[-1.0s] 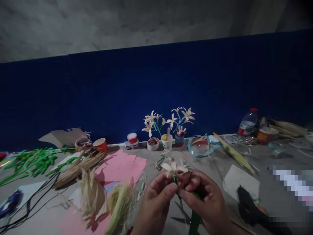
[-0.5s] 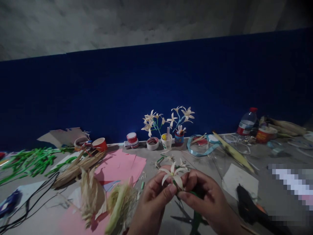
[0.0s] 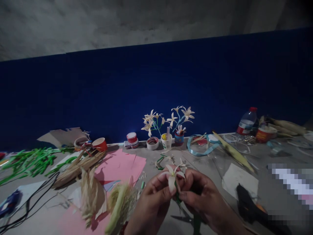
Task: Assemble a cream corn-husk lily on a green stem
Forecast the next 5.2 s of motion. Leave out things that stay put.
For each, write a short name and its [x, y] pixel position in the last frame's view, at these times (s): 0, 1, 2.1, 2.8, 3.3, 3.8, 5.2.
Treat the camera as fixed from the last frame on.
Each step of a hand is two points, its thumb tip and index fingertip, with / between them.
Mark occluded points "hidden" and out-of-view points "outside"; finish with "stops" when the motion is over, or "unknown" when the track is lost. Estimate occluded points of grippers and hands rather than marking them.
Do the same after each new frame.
green ribbon strip: [197, 221] [197, 218] [198, 220] [197, 220] [200, 215] [200, 194] [199, 191]
left hand: [178, 187]/[179, 180] [179, 182]/[177, 178] [180, 185]/[178, 186] [179, 182]/[176, 182] [180, 185]/[179, 185] [182, 184]/[181, 185] [178, 179]/[178, 177]
right hand: [179, 195]/[190, 194] [180, 192]/[190, 191] [181, 192]/[190, 192] [186, 188]/[193, 197] [182, 190]/[191, 192] [183, 192]/[190, 190] [183, 187]/[187, 189]

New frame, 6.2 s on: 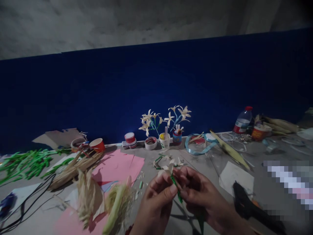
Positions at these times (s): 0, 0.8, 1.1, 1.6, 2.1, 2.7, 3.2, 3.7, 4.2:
cream corn-husk lily with green stem: [170, 173] [170, 173] [171, 172] [169, 170] [170, 173] [172, 182] [175, 189] stops
green ribbon strip: [200, 219] [180, 219] [179, 214] [173, 224] [180, 205] [192, 206] [198, 197] [195, 196] [194, 200]
left hand: [178, 188]/[175, 184] [178, 182]/[173, 182] [179, 181]/[174, 180] [176, 176]/[172, 176] [181, 178]/[173, 180] [186, 185]/[183, 186] [188, 187]/[192, 194] [185, 189]/[191, 195] [189, 190]/[187, 189]
right hand: [179, 191]/[185, 185] [192, 193]/[185, 186] [187, 188]/[187, 194] [191, 190]/[181, 188] [193, 195]/[186, 199] [200, 195]/[198, 199] [197, 185]/[199, 189] [198, 187]/[198, 191] [198, 191]/[200, 192]

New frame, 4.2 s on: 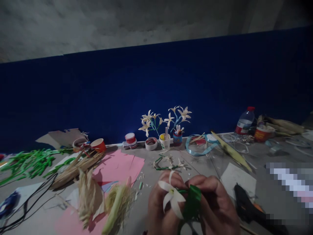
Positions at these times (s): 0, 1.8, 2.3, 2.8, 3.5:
cream corn-husk lily with green stem: [174, 193] [170, 184] [172, 178] stops
green ribbon strip: [192, 202] [188, 211] [185, 201] [184, 198] [186, 212]
left hand: [186, 192]/[185, 191] [186, 194]/[184, 197] [185, 189]/[182, 193] [185, 185]/[183, 190] [187, 186]/[183, 189]

